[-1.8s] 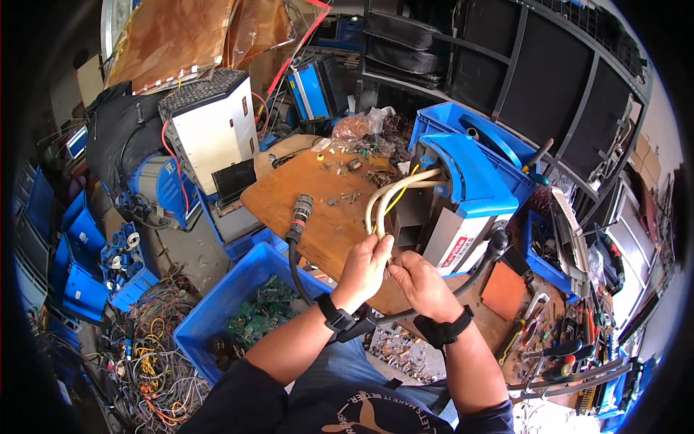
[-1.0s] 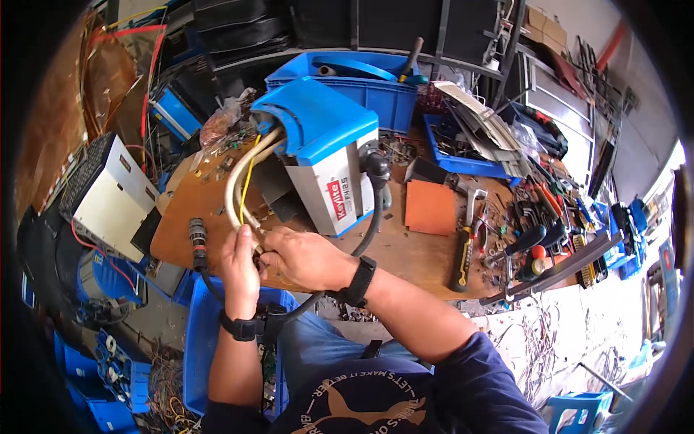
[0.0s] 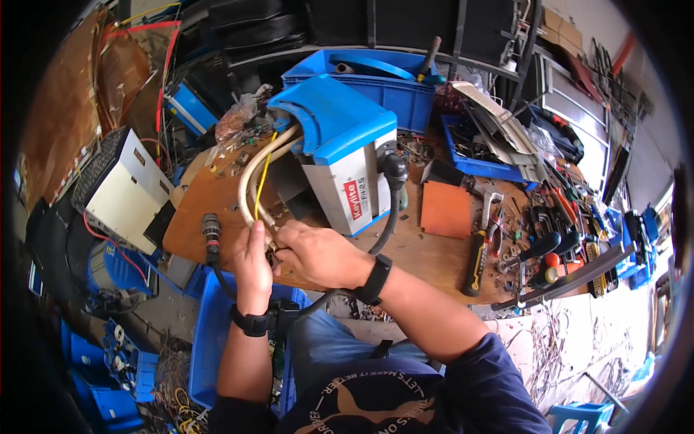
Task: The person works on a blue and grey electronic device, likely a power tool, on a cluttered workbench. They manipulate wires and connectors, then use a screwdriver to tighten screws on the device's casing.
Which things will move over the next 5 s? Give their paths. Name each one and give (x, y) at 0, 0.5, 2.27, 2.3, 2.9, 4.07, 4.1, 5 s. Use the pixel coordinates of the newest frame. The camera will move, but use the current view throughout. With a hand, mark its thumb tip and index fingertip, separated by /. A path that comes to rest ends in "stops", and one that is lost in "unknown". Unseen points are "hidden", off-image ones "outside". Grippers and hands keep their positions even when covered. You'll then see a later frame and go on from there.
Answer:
small metal terminal clamp: (272, 255) (276, 256) (276, 249) (279, 247) (279, 266) (308, 296) (306, 298) (353, 288)
left hand: (252, 220)/(269, 233) (260, 222)/(275, 240) (265, 215)/(277, 228) (267, 214)/(278, 227) (271, 233)/(285, 241) (305, 268)/(317, 280) (304, 270)/(315, 282) (327, 309)/(335, 295)
right hand: (282, 258)/(285, 244) (287, 256)/(289, 248) (326, 263)/(326, 258) (333, 269)/(334, 264) (408, 287)/(413, 280) (423, 295)/(426, 288) (422, 296)/(425, 289) (377, 279)/(376, 274)

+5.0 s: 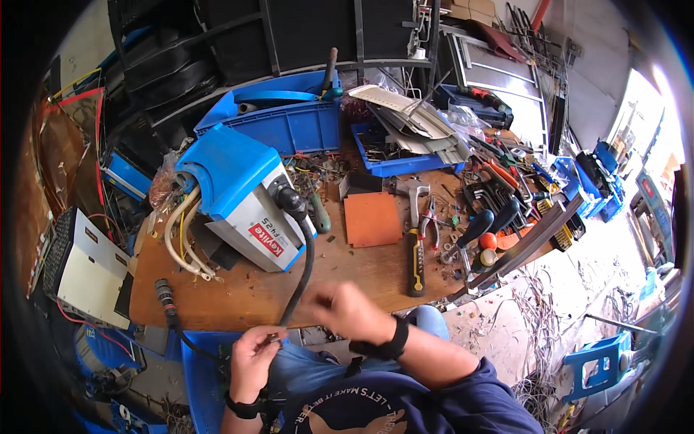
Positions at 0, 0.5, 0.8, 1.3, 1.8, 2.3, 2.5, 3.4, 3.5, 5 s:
small metal terminal clamp: (292, 322) (316, 309) (310, 315) (326, 298) (343, 269) (328, 188) hidden hidden hidden hidden
left hand: (278, 345)/(280, 331) (313, 316)/(302, 294) (320, 323)/(296, 293) (316, 323)/(307, 301) (287, 334)/(282, 324) (222, 345)/(220, 341) (219, 359)/(216, 355) (262, 391)/(258, 387) (263, 391)/(260, 388) (190, 290)/(186, 285)
right hand: (311, 308)/(309, 303) (323, 326)/(316, 299) (319, 326)/(314, 298) (331, 306)/(323, 283) (347, 275)/(339, 258) (327, 204)/(325, 182) (315, 174)/(312, 166) (321, 164)/(320, 163) (321, 163)/(320, 163) (351, 236)/(346, 227)

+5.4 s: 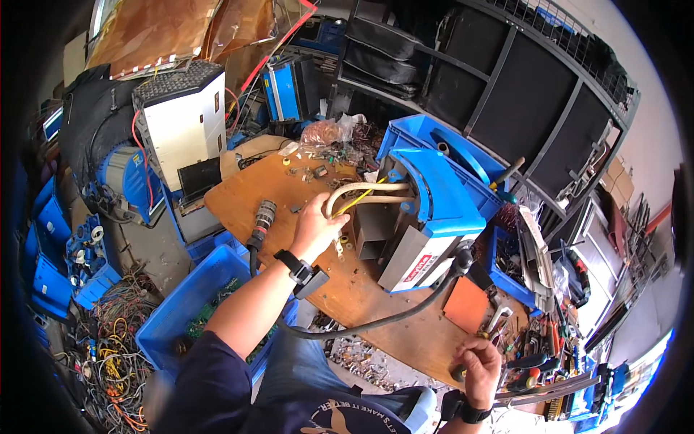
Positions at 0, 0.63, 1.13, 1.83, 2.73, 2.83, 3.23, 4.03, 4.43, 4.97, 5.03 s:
blue and grey Keylite device: (432, 220) (432, 220) (432, 220) (431, 221) (429, 220) (427, 220) (427, 219) (397, 204) (384, 202) (391, 204) (392, 204)
pair of thick cream cables: (343, 196) (358, 191) (352, 189) (370, 194) (370, 196) (374, 194) (380, 193) (334, 200) hidden hidden hidden
left hand: (348, 217)/(333, 200) (351, 182)/(349, 192) (355, 181)/(350, 187) (371, 205)/(367, 190) (369, 194)/(356, 210) (376, 192)/(363, 209) (371, 181)/(371, 193) (348, 160)/(348, 171) (346, 158)/(345, 163) (372, 162)/(369, 167) (372, 162)/(369, 168)
right hand: (464, 354)/(465, 349) (453, 360)/(454, 354) (455, 337)/(462, 329) (446, 231)/(472, 207) (444, 234)/(471, 207) (442, 236)/(470, 208) (430, 235)/(468, 204) (399, 267)/(428, 259) (384, 282)/(405, 260) (385, 289)/(408, 264) (383, 291)/(407, 265)

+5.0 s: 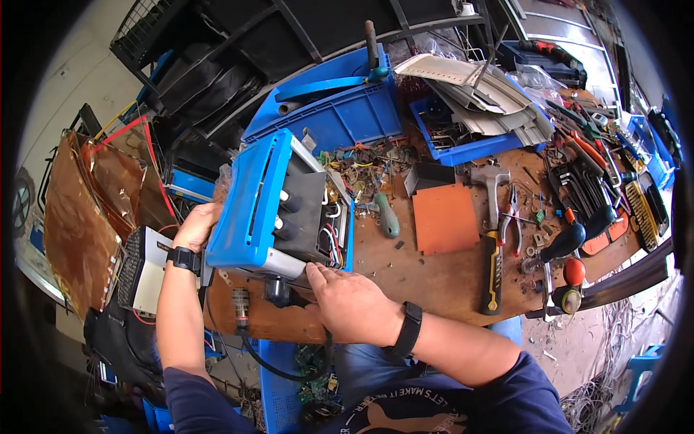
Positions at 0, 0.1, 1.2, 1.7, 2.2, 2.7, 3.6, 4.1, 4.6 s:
blue and grey Keylite device: (273, 217) (274, 216) (277, 213) (278, 219) (286, 226) (277, 224) stops
pair of thick cream cables: hidden hidden hidden hidden hidden hidden (260, 189) (223, 220) (229, 206)
dark grey box module: (305, 210) (305, 210) (307, 214) (309, 215) (324, 222) (327, 221) (339, 227) (339, 224) (337, 230)
left hand: (228, 207)/(235, 209) (229, 206)/(236, 209) (228, 203)/(238, 204) (269, 231)/(255, 188) (281, 243)/(268, 192) (234, 214)/(243, 212) (260, 201)/(263, 195) (227, 214)/(231, 219) (225, 208)/(228, 210)
right hand: (314, 305)/(315, 263) (316, 306)/(317, 263) (306, 215)/(317, 230) (310, 211)/(320, 226) (324, 224)/(332, 241) (328, 224)/(341, 242) (344, 220)/(355, 237) (341, 224)/(348, 242) (353, 243)/(379, 238)

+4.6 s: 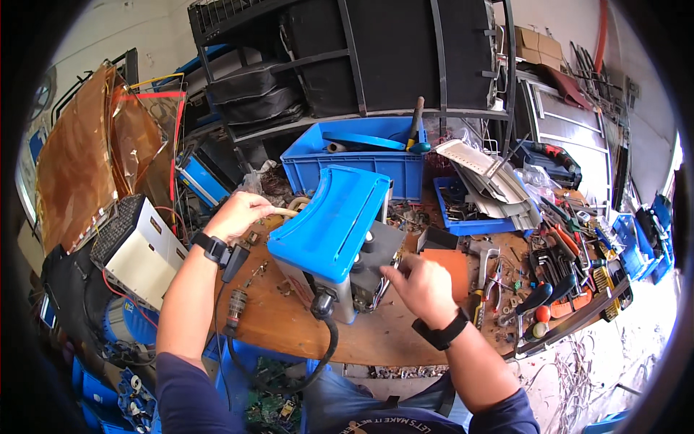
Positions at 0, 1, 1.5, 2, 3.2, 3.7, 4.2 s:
blue and grey Keylite device: (329, 239) (325, 241) (324, 242) (331, 247) (316, 242) (311, 242) (315, 236)
pair of thick cream cables: (275, 210) (292, 209) (285, 213) (286, 219) (288, 213) (361, 258) (359, 252)
dark grey box module: (375, 258) (372, 273) stops
left hand: (273, 210)/(272, 213) (293, 212)/(299, 218) (296, 207)/(302, 206) (299, 212)/(297, 220) (297, 207)/(304, 209) (301, 210)/(307, 215) (284, 231)/(291, 225)
right hand: (385, 271)/(403, 273) (335, 198)/(350, 174) (335, 199)/(349, 175) (341, 198)/(353, 173) (335, 198)/(347, 176) (327, 197)/(341, 176) (346, 219)/(373, 198)

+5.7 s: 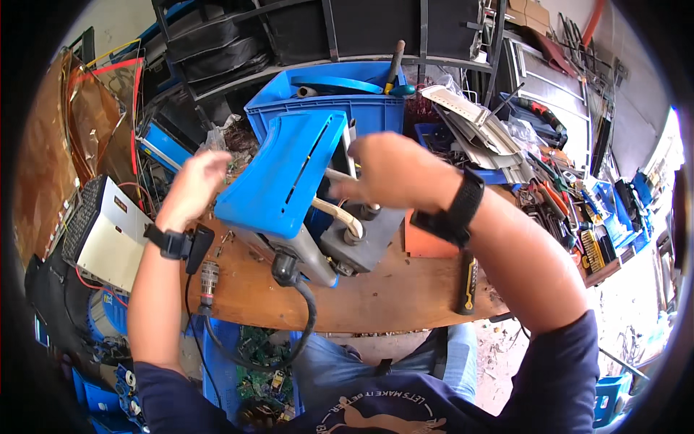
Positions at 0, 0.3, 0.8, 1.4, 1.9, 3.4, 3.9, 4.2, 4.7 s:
blue and grey Keylite device: (282, 193) (304, 187) (309, 182) (318, 197) (325, 193) (308, 203) stops
pair of thick cream cables: (333, 204) (336, 195) (342, 181) (383, 186) (383, 203) (386, 184) (401, 180) (400, 179) (383, 183)
dark grey box module: (361, 235) (360, 248) (372, 246) (414, 258) (397, 282) (397, 269) (401, 261) stops
left hand: (232, 169)/(237, 154) (311, 198)/(323, 151) (299, 200)/(297, 146) (303, 207)/(304, 150) (303, 212)/(300, 161) (253, 171)/(259, 168) (286, 180)/(297, 180) (281, 193)/(288, 194) (274, 168)/(273, 178)
right hand: (336, 198)/(360, 155) (344, 204)/(353, 181) (367, 212)/(363, 183) (424, 209)/(418, 195) (416, 238)/(420, 221) (402, 204)/(394, 196) (419, 202)/(411, 182) (418, 203)/(410, 174) (384, 197)/(378, 176)

